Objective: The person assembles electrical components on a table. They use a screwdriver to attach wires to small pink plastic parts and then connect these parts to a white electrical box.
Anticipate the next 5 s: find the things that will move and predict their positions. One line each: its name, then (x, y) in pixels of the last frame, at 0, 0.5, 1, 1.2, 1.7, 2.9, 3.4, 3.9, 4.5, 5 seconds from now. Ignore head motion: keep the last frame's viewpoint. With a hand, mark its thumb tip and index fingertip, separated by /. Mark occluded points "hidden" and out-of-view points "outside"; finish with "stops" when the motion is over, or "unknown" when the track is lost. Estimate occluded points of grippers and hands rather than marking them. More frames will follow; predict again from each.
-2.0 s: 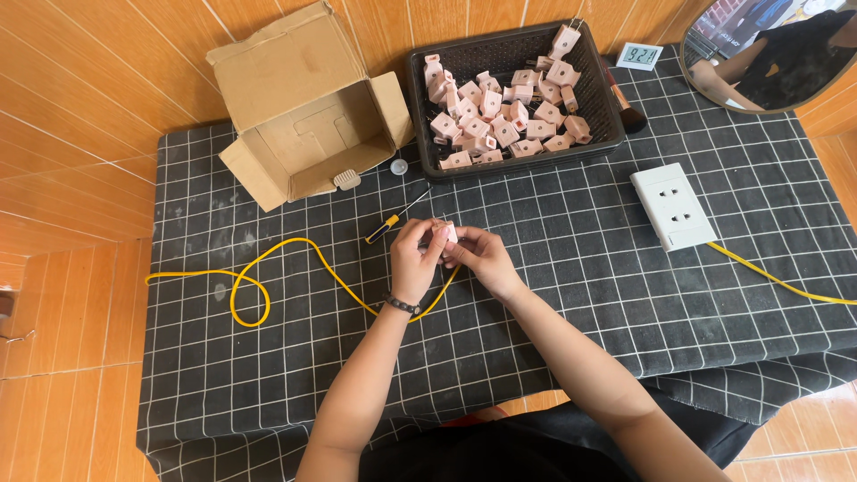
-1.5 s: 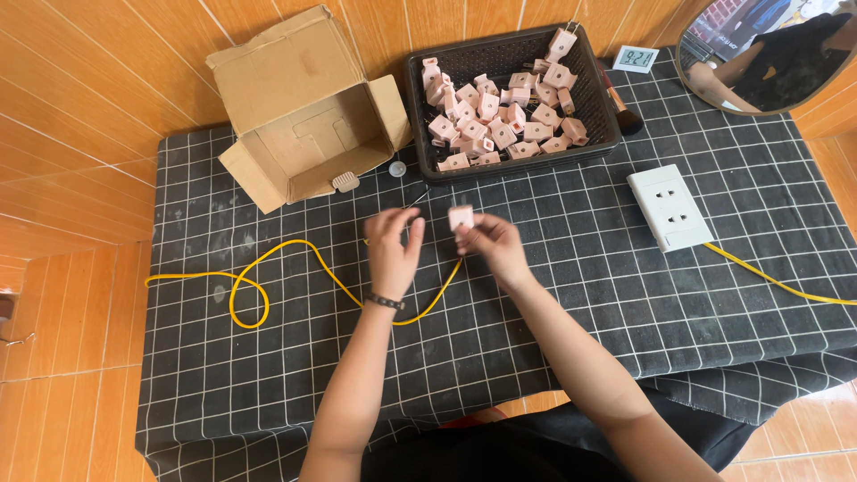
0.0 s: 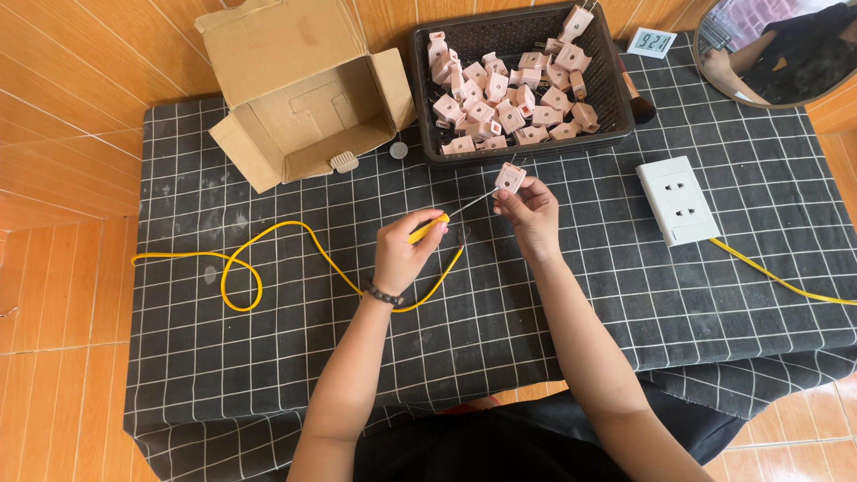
yellow-handled screwdriver: (443, 220) (443, 218) (439, 220) (443, 218) (448, 221) (447, 218) (447, 217) (448, 216) (461, 219) (456, 223)
left hand: (443, 222)/(444, 210) (450, 222)/(445, 206) (438, 213)/(440, 210) (444, 215)/(443, 209) (442, 216)/(440, 205) (433, 215)/(426, 187) (440, 219)/(432, 188) (439, 216)/(434, 189) (453, 227)/(461, 210) (450, 216)/(467, 220)

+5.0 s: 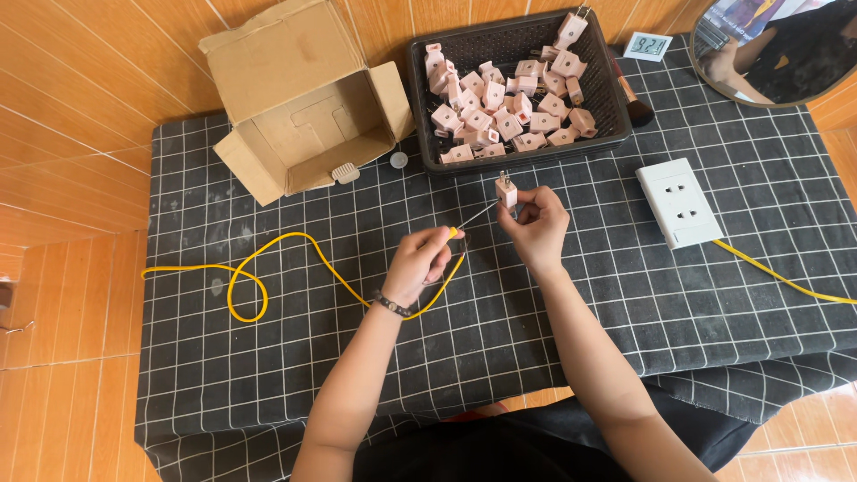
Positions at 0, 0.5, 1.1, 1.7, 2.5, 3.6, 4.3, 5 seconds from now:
pink plastic plug: (506, 193) (505, 193) (496, 200) (524, 181) (372, 147) (371, 120) stops
yellow-handled screwdriver: (454, 232) (458, 235) (462, 231) (430, 226) (435, 234) stops
loose yellow cable: (296, 233) (296, 233) (296, 233) (296, 233) (296, 233) (296, 233) (294, 242) (296, 251)
left hand: (448, 225)/(465, 229) (459, 238)/(466, 225) (459, 237)/(467, 224) (436, 228)/(438, 214) (380, 135)/(368, 121) (467, 106)/(464, 91) (472, 254)/(467, 233) (434, 261)/(436, 242)
right hand: (498, 198)/(514, 189) (498, 202)/(514, 193) (488, 212)/(499, 198) (511, 195)/(522, 180) (454, 220)/(453, 217) (467, 200)/(464, 201) (490, 203)/(476, 201) (511, 191)/(480, 188)

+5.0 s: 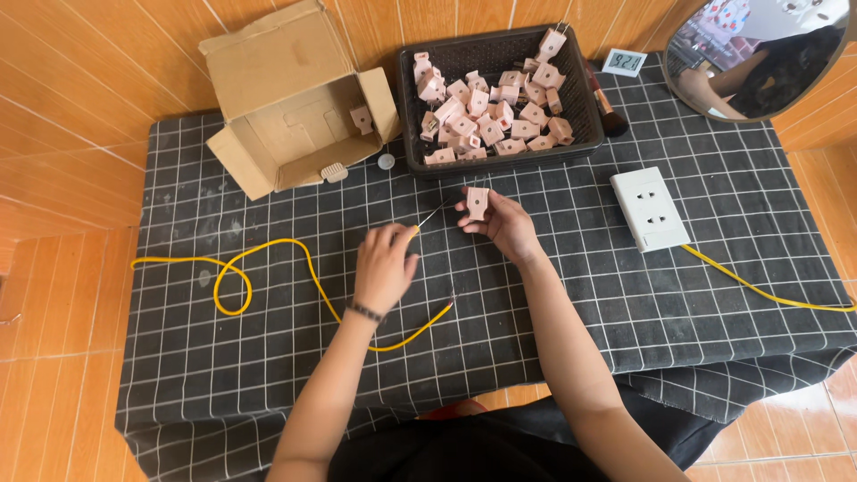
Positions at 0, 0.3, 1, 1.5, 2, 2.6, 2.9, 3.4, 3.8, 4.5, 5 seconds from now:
yellow-handled screwdriver: (414, 230) (427, 215) (424, 222) (432, 226) (427, 224) (421, 222) (421, 220) (421, 225) stops
pink plastic plug: (477, 204) (491, 198) (497, 196) (483, 206) (480, 202) (481, 199) (482, 198) (479, 201) stops
left hand: (416, 255)/(418, 237) (414, 215)/(422, 205) (429, 227)/(424, 217) (434, 229)/(431, 221) (428, 228)/(427, 220) (410, 220)/(421, 215) (419, 227)/(421, 206) (410, 220)/(422, 218) (410, 224)/(419, 205) (396, 208)/(415, 214) (407, 214)/(419, 212)
right hand: (489, 188)/(460, 186) (505, 180)/(471, 182) (493, 189)/(491, 181) (495, 195)/(476, 176) (493, 197)/(479, 175) (485, 198)/(486, 176) (481, 200)/(484, 178) (475, 207)/(480, 186) stops

